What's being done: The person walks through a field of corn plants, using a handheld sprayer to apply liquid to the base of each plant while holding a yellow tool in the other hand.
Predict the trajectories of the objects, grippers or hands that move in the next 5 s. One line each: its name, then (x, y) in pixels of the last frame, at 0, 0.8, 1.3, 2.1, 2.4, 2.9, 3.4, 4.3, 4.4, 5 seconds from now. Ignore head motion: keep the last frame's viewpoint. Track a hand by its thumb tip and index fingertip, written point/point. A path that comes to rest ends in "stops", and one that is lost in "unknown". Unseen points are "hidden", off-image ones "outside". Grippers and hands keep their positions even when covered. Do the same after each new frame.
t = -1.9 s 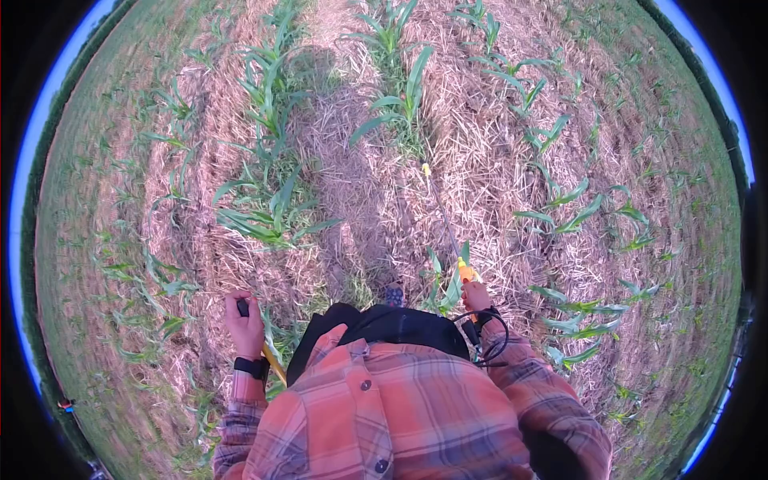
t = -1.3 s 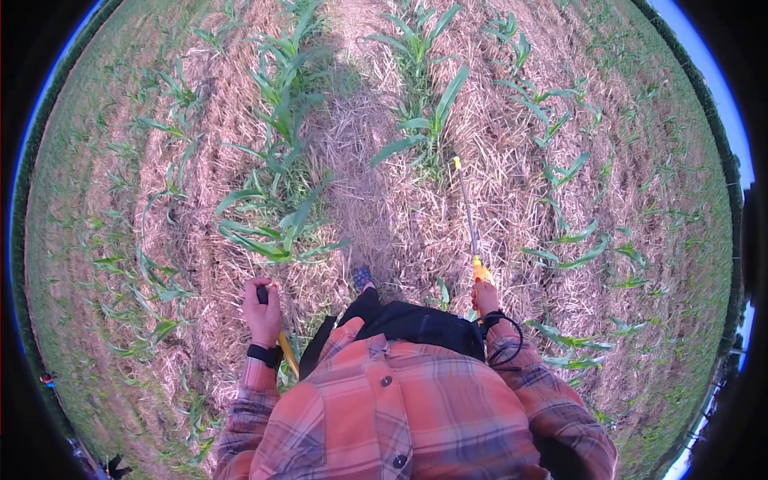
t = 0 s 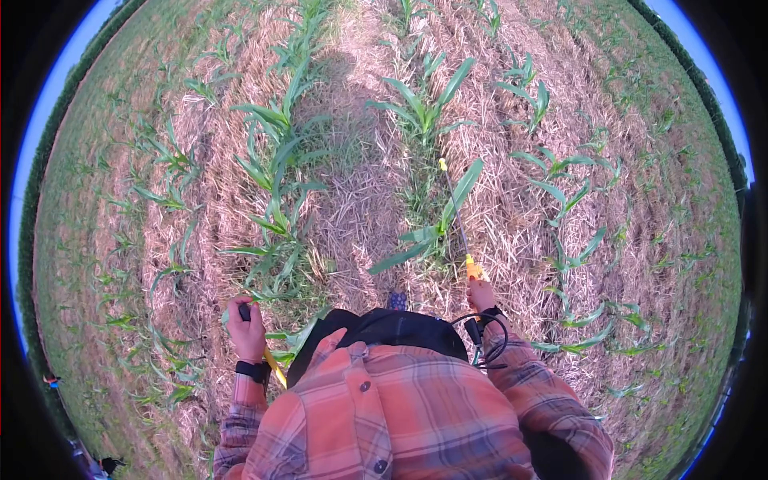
spray wand with yellow handle: (461, 229) (362, 173) (330, 151) (445, 72) (410, 70) (324, 52) (358, 37) (394, 6) (383, 7) (334, 7)
yellow pump lever with black grip: (264, 349) (226, 242) (220, 196) (264, 85) (266, 68) (253, 49) (263, 20) outside outside outside
left hand: (253, 306)/(250, 303) (225, 208)/(221, 206) (222, 169)/(220, 166) (269, 69)/(266, 67) (270, 56)/(268, 54) (257, 40)/(255, 39) (263, 14)/(262, 13) outside outside outside
right hand: (470, 277)/(468, 286) (393, 206)/(400, 221) (364, 171)/(374, 183) (447, 96)/(443, 104) (420, 92)/(418, 99) (354, 50)/(365, 59) (374, 42)/(380, 51) (399, 14)/(397, 18) (391, 14)/(390, 18) (358, 4)/(364, 9)

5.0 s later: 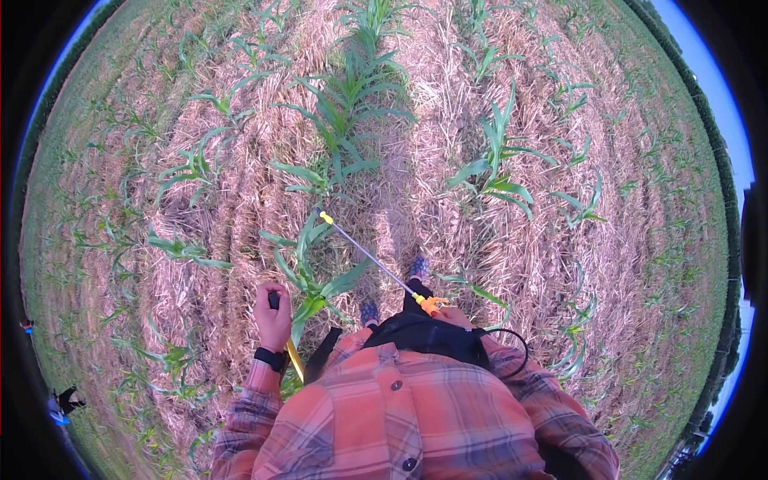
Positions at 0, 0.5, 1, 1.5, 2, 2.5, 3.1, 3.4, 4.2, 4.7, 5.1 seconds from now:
spray wand with yellow handle: (386, 271) (480, 196) (520, 174) (453, 122) (404, 102) (478, 86) (530, 90) (494, 64) (433, 20) (489, 26) (504, 29)
yellow pump lever with black grip: (289, 342) (328, 259) (354, 197) (346, 158) (320, 70) (395, 59) (427, 4) (406, 21) outside outside outside
left hand: (284, 294)/(280, 291) (328, 212)/(325, 209) (343, 151)/(338, 149) (347, 122)/(343, 120) (315, 56)/(308, 52) (395, 42)/(391, 37) outside (409, 12)/(405, 11) outside outside outside
right hand: (432, 314)/(437, 321) (492, 241)/(489, 251) (523, 212)/(516, 221) (479, 160)/(477, 171) (453, 128)/(456, 140) (495, 112)/(494, 121) (529, 110)/(525, 116) (504, 83)/(501, 91) (461, 31)/(464, 39) (499, 39)/(498, 43) (506, 40)/(504, 43)

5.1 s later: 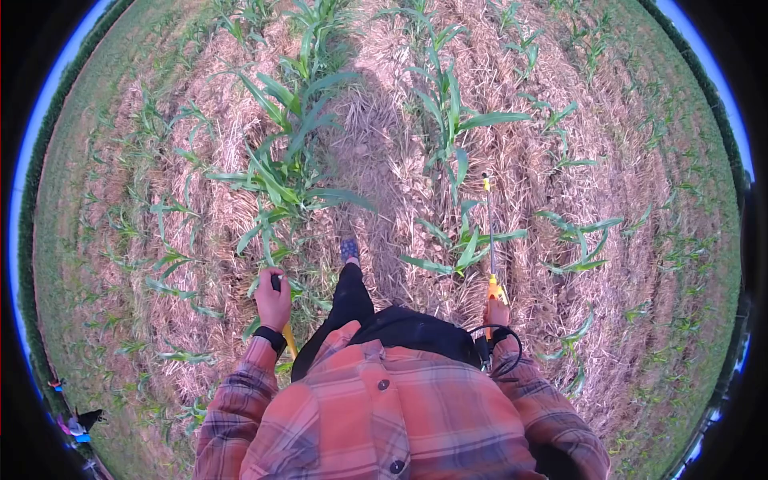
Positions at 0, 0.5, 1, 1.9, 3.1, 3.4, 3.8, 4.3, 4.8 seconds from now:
spray wand with yellow handle: (492, 250) (381, 187) (352, 143) (447, 67) (367, 21) (420, 10) outside outside outside
yellow pump lever with black grip: (286, 325) (242, 244) (231, 196) (273, 78) (282, 16) outside outside outside outside
left hand: (284, 278)/(279, 276) (242, 205)/(238, 202) (230, 164)/(228, 162) (281, 62)/(277, 57) (287, 8)/(284, 7) outside outside outside outside
right hand: (489, 298)/(485, 304) (413, 227)/(418, 239) (388, 173)/(393, 186) (451, 93)/(447, 101) (390, 32)/(393, 39) (430, 25)/(428, 31) (439, 9)/(436, 15) outside outside

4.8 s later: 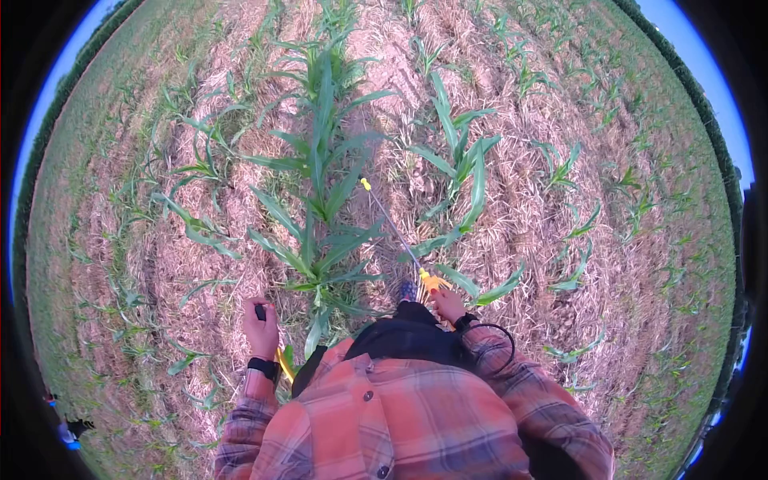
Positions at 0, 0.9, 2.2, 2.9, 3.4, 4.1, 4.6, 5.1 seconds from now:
spray wand with yellow handle: (406, 245) (475, 164) (451, 84) (427, 56) (370, 47) (445, 27) (444, 17) (381, 1)
yellow pump lever with black grip: (277, 349) (298, 217) (316, 82) (311, 55) (307, 43) (340, 5) (340, 0) outside
left hand: (269, 306)/(265, 305) (298, 176)/(294, 174) (317, 66)/(314, 65) (315, 43)/(312, 42) (311, 34)/(308, 32) outside outside outside
right hand: (432, 290)/(433, 302) (482, 202)/(477, 213) (459, 111)/(457, 118) (435, 74)/(432, 80) (397, 56)/(401, 66) (450, 42)/(447, 47) (448, 29)/(444, 33) (398, 4)/(399, 9)

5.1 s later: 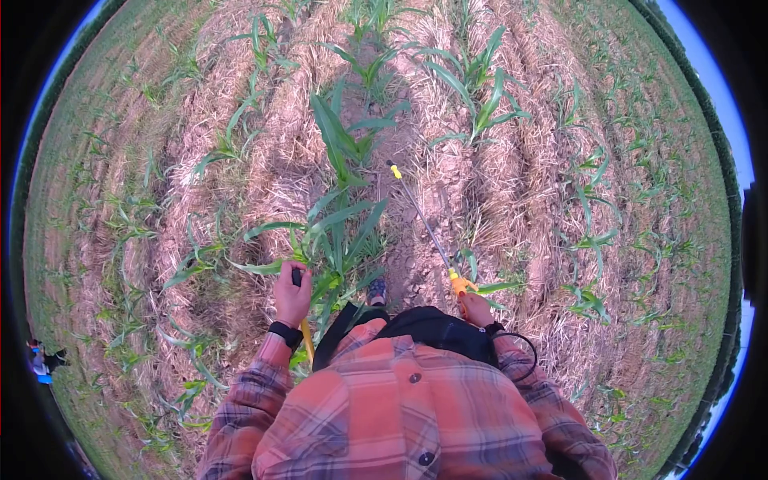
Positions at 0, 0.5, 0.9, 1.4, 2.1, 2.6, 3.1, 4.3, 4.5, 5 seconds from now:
spray wand with yellow handle: (436, 240) (428, 199) (506, 183) (545, 135) (423, 62) (460, 42) (511, 34) outside outside outside
yellow pump lever with black grip: (304, 323) (305, 257) (348, 179) (363, 122) (347, 63) (386, 14) outside outside outside outside
left hand: (307, 274)/(302, 271) (307, 209)/(301, 205) (353, 138)/(349, 134) (367, 91)/(365, 88) (350, 48)/(347, 46) (384, 4)/(382, 2) outside outside outside outside
right hand: (462, 292)/(459, 304) (463, 244)/(463, 256) (516, 227)/(512, 238) (544, 171)/(536, 178) (461, 89)/(461, 96) (481, 64)/(481, 70) (517, 50)/(512, 55) (449, 1)/(452, 8) outside outside

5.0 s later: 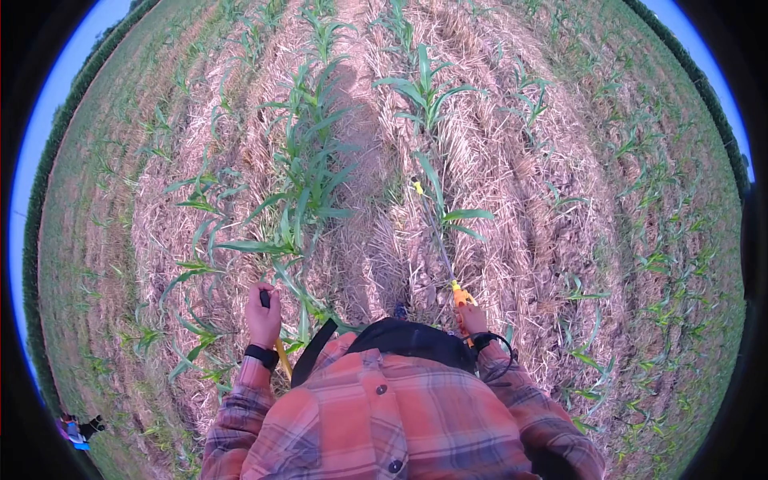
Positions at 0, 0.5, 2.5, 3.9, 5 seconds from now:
spray wand with yellow handle: (444, 254) (472, 196) (386, 63) (404, 13) (339, 2)
yellow pump lever with black grip: (277, 341) (273, 264) hidden (296, 12) outside
left hand: (275, 294)/(271, 291) (277, 222)/(273, 218) unknown
right hand: (461, 303)/(457, 313) (477, 244)/(472, 254) (401, 78)/(402, 85) (409, 25)/(406, 29) (357, 2)/(358, 5)

